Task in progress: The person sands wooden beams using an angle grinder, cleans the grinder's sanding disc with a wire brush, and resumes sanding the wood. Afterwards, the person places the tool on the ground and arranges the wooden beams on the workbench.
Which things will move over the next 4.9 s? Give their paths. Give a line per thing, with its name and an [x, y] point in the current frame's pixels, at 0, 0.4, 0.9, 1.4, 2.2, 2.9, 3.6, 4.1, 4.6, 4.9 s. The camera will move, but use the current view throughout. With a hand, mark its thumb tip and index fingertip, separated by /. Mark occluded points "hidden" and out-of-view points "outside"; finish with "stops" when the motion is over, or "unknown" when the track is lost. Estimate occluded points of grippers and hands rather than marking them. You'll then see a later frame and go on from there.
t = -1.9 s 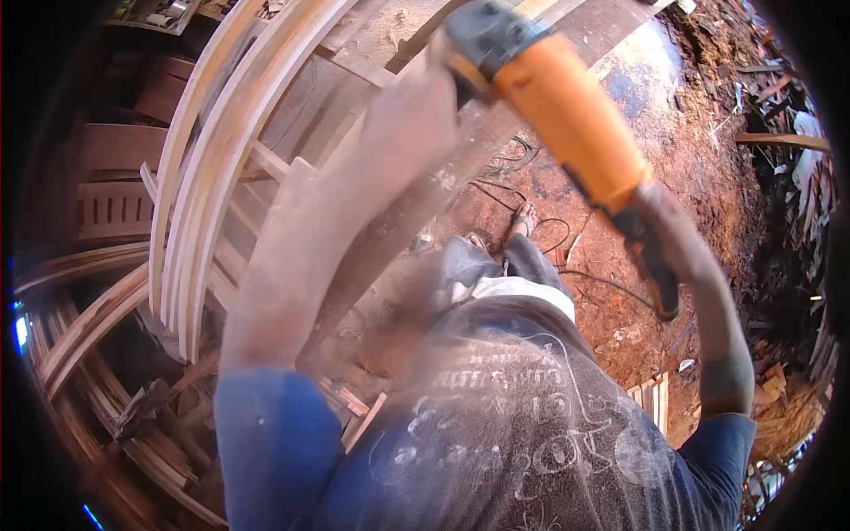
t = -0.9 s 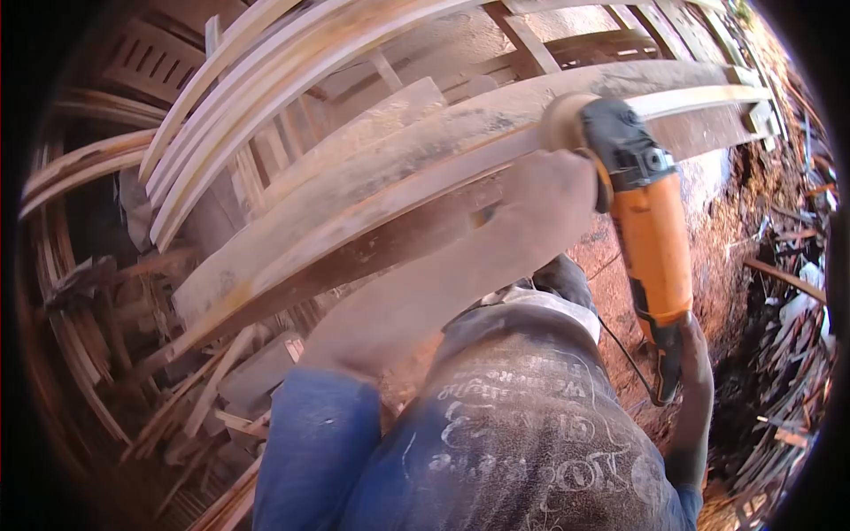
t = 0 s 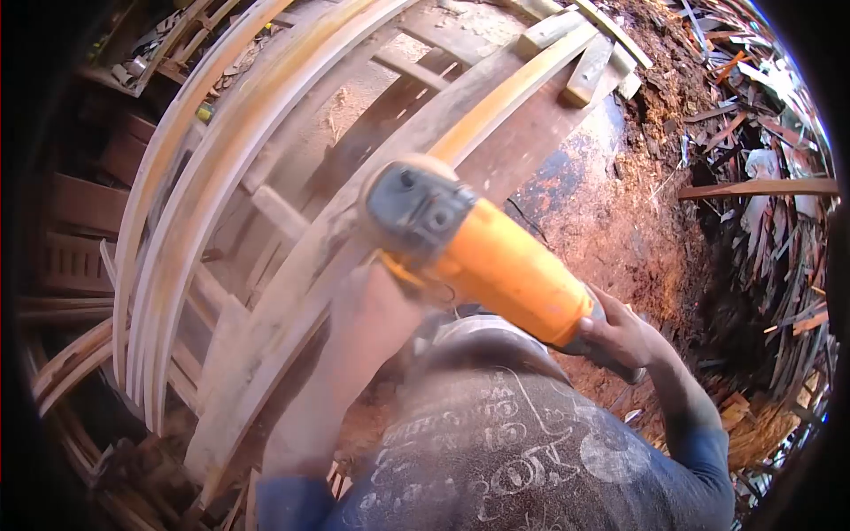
orange angle grinder: [505, 269] [641, 131] [441, 271] [566, 216] [498, 238] [657, 87] [537, 183] [649, 113] [635, 93] [528, 198]
left hand: [424, 282]/[399, 275] [567, 93]/[559, 88] [371, 299]/[343, 288] [488, 246]/[475, 238] [436, 259]/[409, 251] [603, 63]/[584, 52] [481, 168]/[461, 156] [602, 91]/[584, 87] [569, 67]/[551, 61] [456, 201]/[448, 174]
right hand: [575, 323]/[564, 288] [689, 181]/[668, 199] [526, 301]/[515, 266] [644, 264]/[617, 254] [588, 270]/[577, 241] [701, 120]/[680, 135] [625, 212]/[602, 202] [694, 158]/[669, 163] [683, 131]/[668, 157] [608, 236]/[583, 225]

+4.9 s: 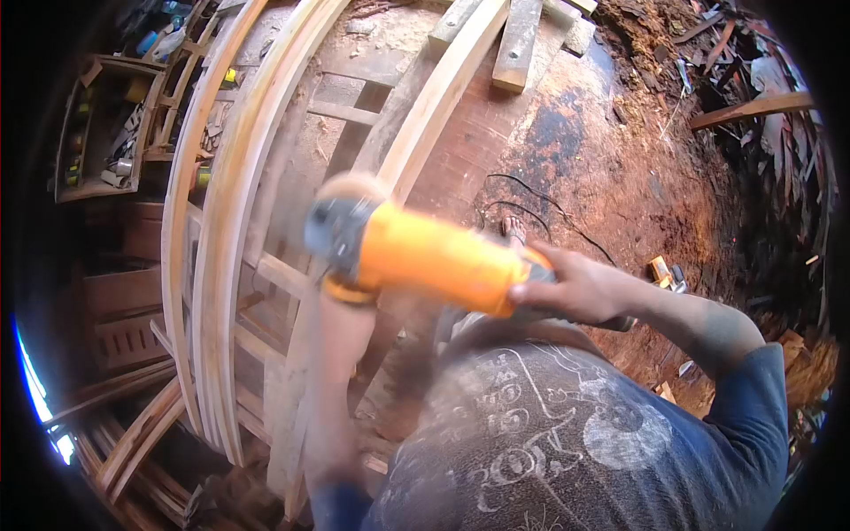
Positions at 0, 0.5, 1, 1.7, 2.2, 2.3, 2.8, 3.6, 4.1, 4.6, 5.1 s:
orange angle grinder: [436, 259] [471, 246] [606, 44] [466, 222] [381, 367] [367, 388] [383, 472] [402, 445] [510, 436] [578, 390] [623, 366]
left hand: [372, 280]/[362, 255] [401, 266]/[381, 244] [507, 6]/[498, 5] [350, 325]/[345, 329] [319, 452]/[316, 446] [321, 461]/[318, 457] [384, 510]/[376, 504] [380, 488]/[378, 489] [488, 472]/[481, 468] [471, 445]/[468, 439] [445, 430]/[441, 428]
right hand: [514, 291]/[519, 254] [547, 274]/[546, 237] [655, 46]/[647, 82] [477, 305]/[490, 296] [357, 466]/[378, 438] [340, 479]/[354, 453] [366, 500]/[363, 476] [473, 491]/[487, 462] [549, 481]/[558, 466] [581, 412]/[580, 410] [625, 385]/[619, 381]

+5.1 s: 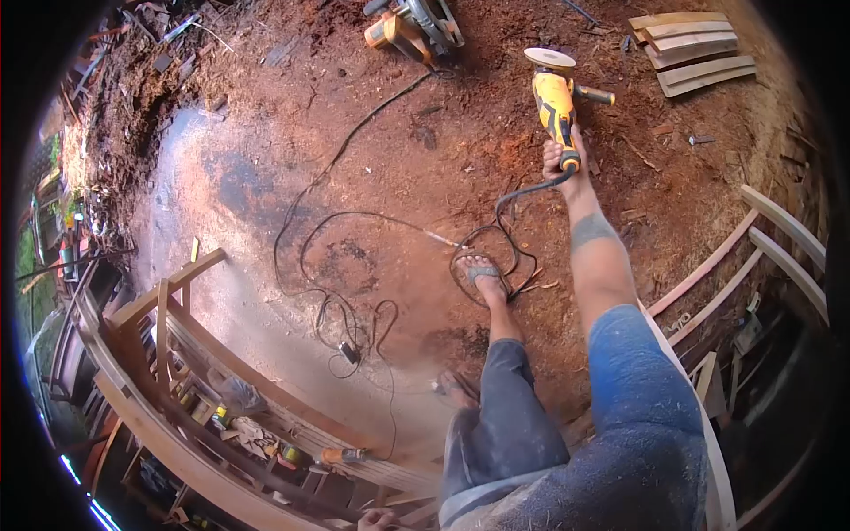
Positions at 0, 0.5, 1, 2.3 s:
orange angle grinder: [555, 106] [521, 130] [521, 130] hidden
long pale wooden beam: [199, 445] [199, 445] [199, 445] [328, 448]
left hand: [390, 513]/[393, 511] [424, 510]/[427, 509] outside outside
right hand: [572, 127]/[556, 142] [489, 237]/[490, 243] [471, 407]/[477, 402] [270, 524]/[241, 509]

